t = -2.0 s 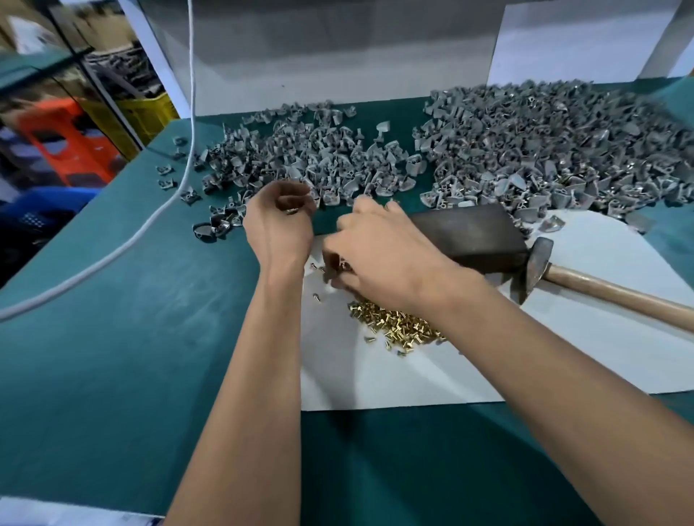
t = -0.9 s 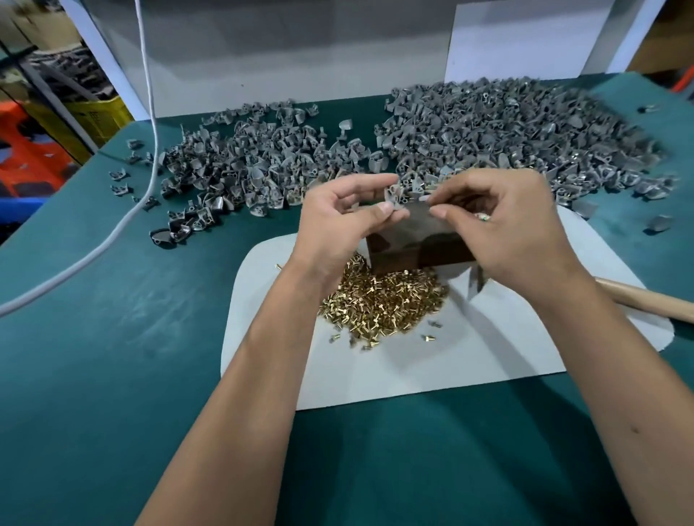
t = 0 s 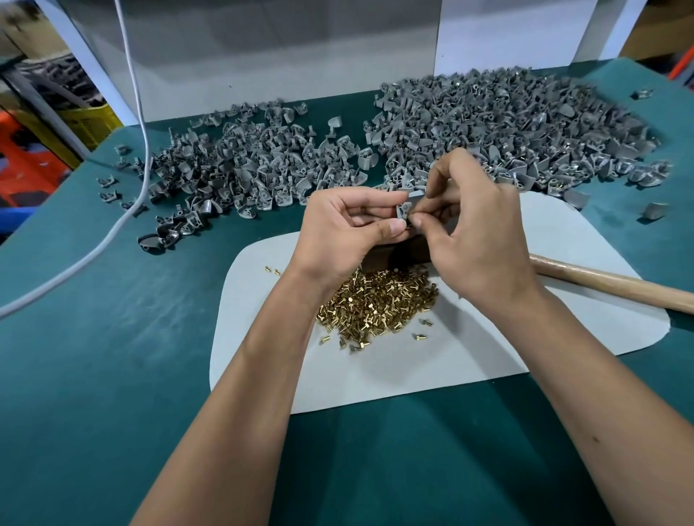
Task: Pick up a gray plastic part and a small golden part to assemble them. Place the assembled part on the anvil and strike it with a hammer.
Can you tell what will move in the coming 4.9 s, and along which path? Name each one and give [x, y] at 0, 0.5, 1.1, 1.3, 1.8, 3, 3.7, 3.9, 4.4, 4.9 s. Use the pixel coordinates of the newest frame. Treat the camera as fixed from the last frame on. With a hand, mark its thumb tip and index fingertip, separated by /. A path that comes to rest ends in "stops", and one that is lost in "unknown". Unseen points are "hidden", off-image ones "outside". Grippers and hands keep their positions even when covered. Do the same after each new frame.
wooden-handled hammer: [569, 273] [569, 273] [569, 273] [569, 273] [569, 273] [504, 241] outside outside [689, 272] outside
small golden rivet: [411, 217] [409, 212] [405, 204] [413, 203] [411, 206] [416, 216] stops
left hand: [399, 233]/[399, 195] [398, 228]/[399, 195] [393, 214]/[402, 196] [402, 220]/[396, 186] [407, 227]/[405, 205] [406, 221]/[408, 207] [397, 222]/[403, 214] stops
right hand: [418, 214]/[430, 189] [419, 211]/[420, 191] [418, 208]/[415, 200] [423, 199]/[421, 196] [424, 204]/[420, 202] [505, 254]/[523, 257] [448, 164]/[453, 186] [465, 159]/[474, 181] [432, 184]/[441, 196] [449, 149]/[460, 167]

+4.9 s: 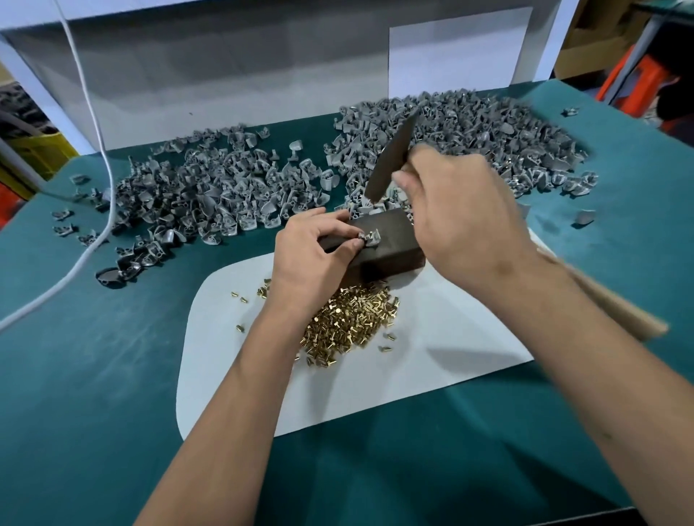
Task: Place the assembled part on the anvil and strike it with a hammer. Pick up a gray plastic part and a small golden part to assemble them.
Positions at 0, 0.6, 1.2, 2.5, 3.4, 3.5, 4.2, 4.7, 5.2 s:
wooden-handled hammer: [575, 278] [573, 270] [549, 253] [510, 277] stops
gray plastic part: hidden hidden hidden hidden hidden [226, 244] [242, 251] [247, 250] [299, 218]
left hand: [357, 240]/[362, 231] [356, 241]/[361, 231] [355, 244]/[359, 235] [349, 237]/[356, 237] [224, 248]/[232, 235] [231, 247]/[242, 238] [237, 252]/[232, 241] [241, 252]/[238, 247] [293, 223]/[298, 206]
right hand: [394, 175]/[406, 190] [390, 171]/[402, 186] [384, 198]/[395, 208] [357, 239]/[350, 225] [365, 206]/[364, 180] [323, 234]/[318, 216] [259, 307]/[246, 315] [306, 252]/[295, 249] [403, 214]/[393, 200]

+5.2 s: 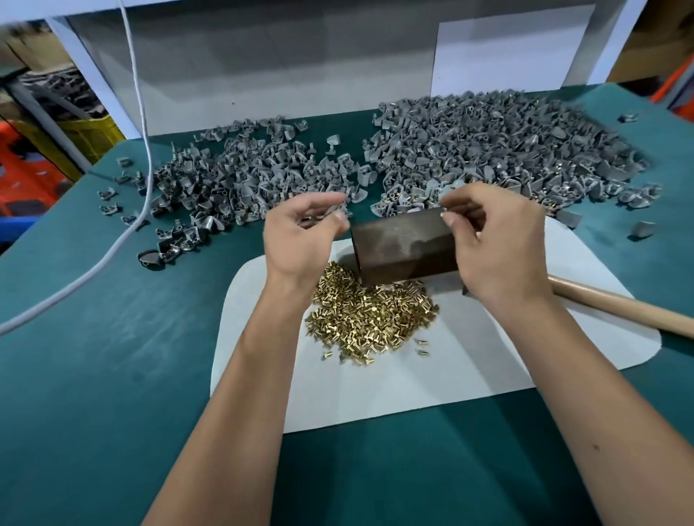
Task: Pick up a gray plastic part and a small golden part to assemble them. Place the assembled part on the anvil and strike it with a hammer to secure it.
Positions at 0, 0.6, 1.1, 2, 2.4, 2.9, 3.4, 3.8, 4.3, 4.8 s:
gray plastic part: [340, 212] [396, 221] [398, 220] [398, 220] [402, 229] [399, 224] [410, 211] [412, 216] [415, 225] [417, 222]
small golden rivet: [445, 209] [423, 218] [403, 226] [405, 225] [407, 234] [405, 227] [411, 223] [416, 219] stops
left hand: [334, 217]/[340, 199] [388, 225]/[391, 215] [396, 233]/[389, 220] [405, 246]/[394, 216] [411, 253]/[395, 228] [407, 245]/[392, 220] [408, 237]/[396, 206] [414, 238]/[408, 218] [415, 244]/[415, 223] [419, 242]/[417, 215]
right hand: [449, 215]/[440, 199] [405, 224]/[402, 213] [409, 223]/[408, 211] [411, 224]/[415, 211] [413, 235]/[419, 220] [412, 227]/[411, 216] [427, 210]/[423, 209] [429, 209]/[424, 211] [430, 219]/[424, 220] [441, 210]/[427, 221]

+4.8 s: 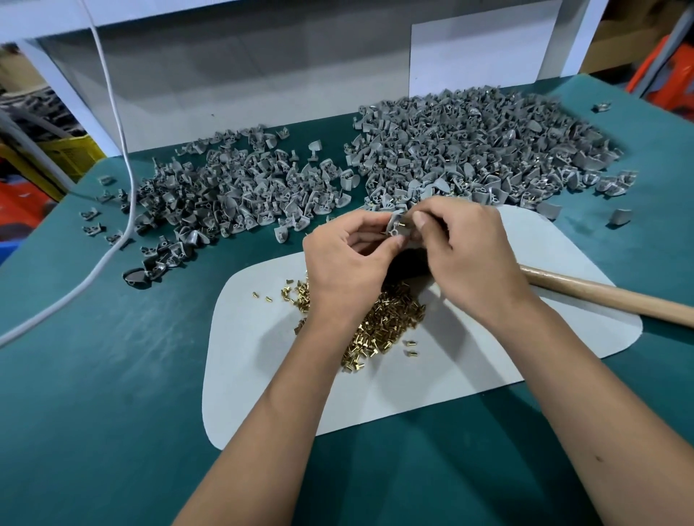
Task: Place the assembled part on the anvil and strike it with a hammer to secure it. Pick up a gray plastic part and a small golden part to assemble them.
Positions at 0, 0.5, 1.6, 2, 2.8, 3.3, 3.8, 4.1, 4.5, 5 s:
wooden-handled hammer: [558, 283] [467, 253] [588, 257] [404, 153] [599, 266] [391, 159] [513, 214] [465, 251] [551, 277] [551, 277]
gray plastic part: [398, 224] [381, 239] [381, 238] [383, 239] [378, 240] [382, 239] [375, 239] [376, 240] [387, 226] [394, 230]
small golden rivet: [402, 224] [382, 236] [382, 236] [383, 237] [382, 237] [381, 237] [377, 236] [377, 238] [388, 225] [395, 229]
left hand: [402, 244]/[398, 218] [374, 235]/[376, 230] [372, 244]/[375, 239] [373, 244]/[374, 240] [370, 246]/[371, 241] [371, 245]/[373, 240] [368, 238]/[374, 238] [367, 236]/[374, 238] [374, 233]/[377, 223] [385, 235]/[382, 228]
right hand: [420, 212]/[408, 223] [467, 277]/[480, 253] [409, 199]/[424, 216] [411, 166]/[423, 185] [394, 205]/[407, 215] [395, 176]/[407, 183] [478, 229]/[497, 230] [471, 254]/[484, 256] [384, 236]/[387, 215] [392, 242]/[396, 219]

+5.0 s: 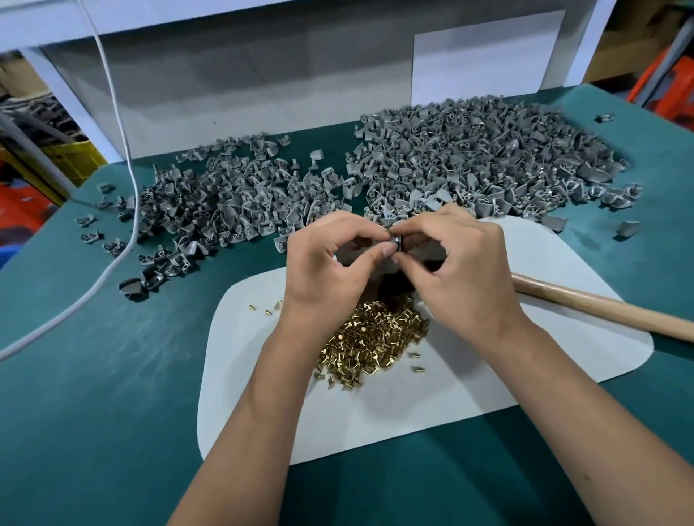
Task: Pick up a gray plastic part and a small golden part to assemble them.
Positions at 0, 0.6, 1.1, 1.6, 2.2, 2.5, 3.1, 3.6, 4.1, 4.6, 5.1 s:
gray plastic part: [397, 243] [399, 240] [434, 198] hidden hidden hidden hidden hidden hidden hidden hidden
gray plastic part: hidden hidden hidden [315, 267] [304, 240] [311, 230] [372, 230] [388, 233] [389, 236] [397, 234] [391, 229]
left hand: [388, 248]/[384, 241] [387, 239]/[388, 236] [286, 249]/[300, 225] [319, 266]/[313, 262] [316, 238]/[306, 241] [328, 234]/[311, 241] [362, 241]/[367, 205] [379, 243]/[383, 219] [383, 251]/[381, 219] [394, 254]/[392, 225] [381, 242]/[383, 221]
right hand: [395, 255]/[398, 232] [395, 250]/[397, 229] [429, 212]/[433, 181] [279, 344]/[289, 319] [303, 334]/[304, 330] [340, 284]/[343, 281] [398, 246]/[390, 227] [401, 234]/[396, 227] [401, 237]/[396, 233] [412, 240]/[406, 237] [412, 234]/[407, 221]

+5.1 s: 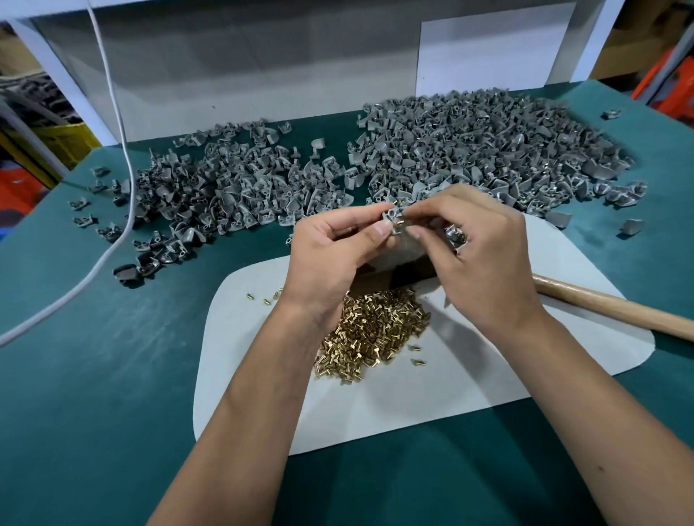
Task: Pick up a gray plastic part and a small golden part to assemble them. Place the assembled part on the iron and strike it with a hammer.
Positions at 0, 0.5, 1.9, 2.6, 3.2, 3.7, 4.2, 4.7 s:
wooden-handled hammer: [564, 291] [564, 291] [564, 291] [511, 200] [661, 318] [654, 294] [660, 315] [425, 150]
gray plastic part: [395, 219] [394, 230] [400, 231] [393, 247] stops
small golden rivet: [400, 222] hidden [405, 230] [394, 244] stops
left hand: [384, 232]/[387, 211] [382, 225]/[394, 222] [405, 248]/[404, 225] [387, 247]/[382, 231] [387, 249]/[388, 240] stops
right hand: [416, 225]/[412, 212] [416, 223]/[412, 217] [416, 226]/[410, 230] [509, 197]/[522, 226] [431, 220]/[455, 242] [429, 178]/[444, 198] [412, 211]/[428, 227] [422, 169]/[431, 185]

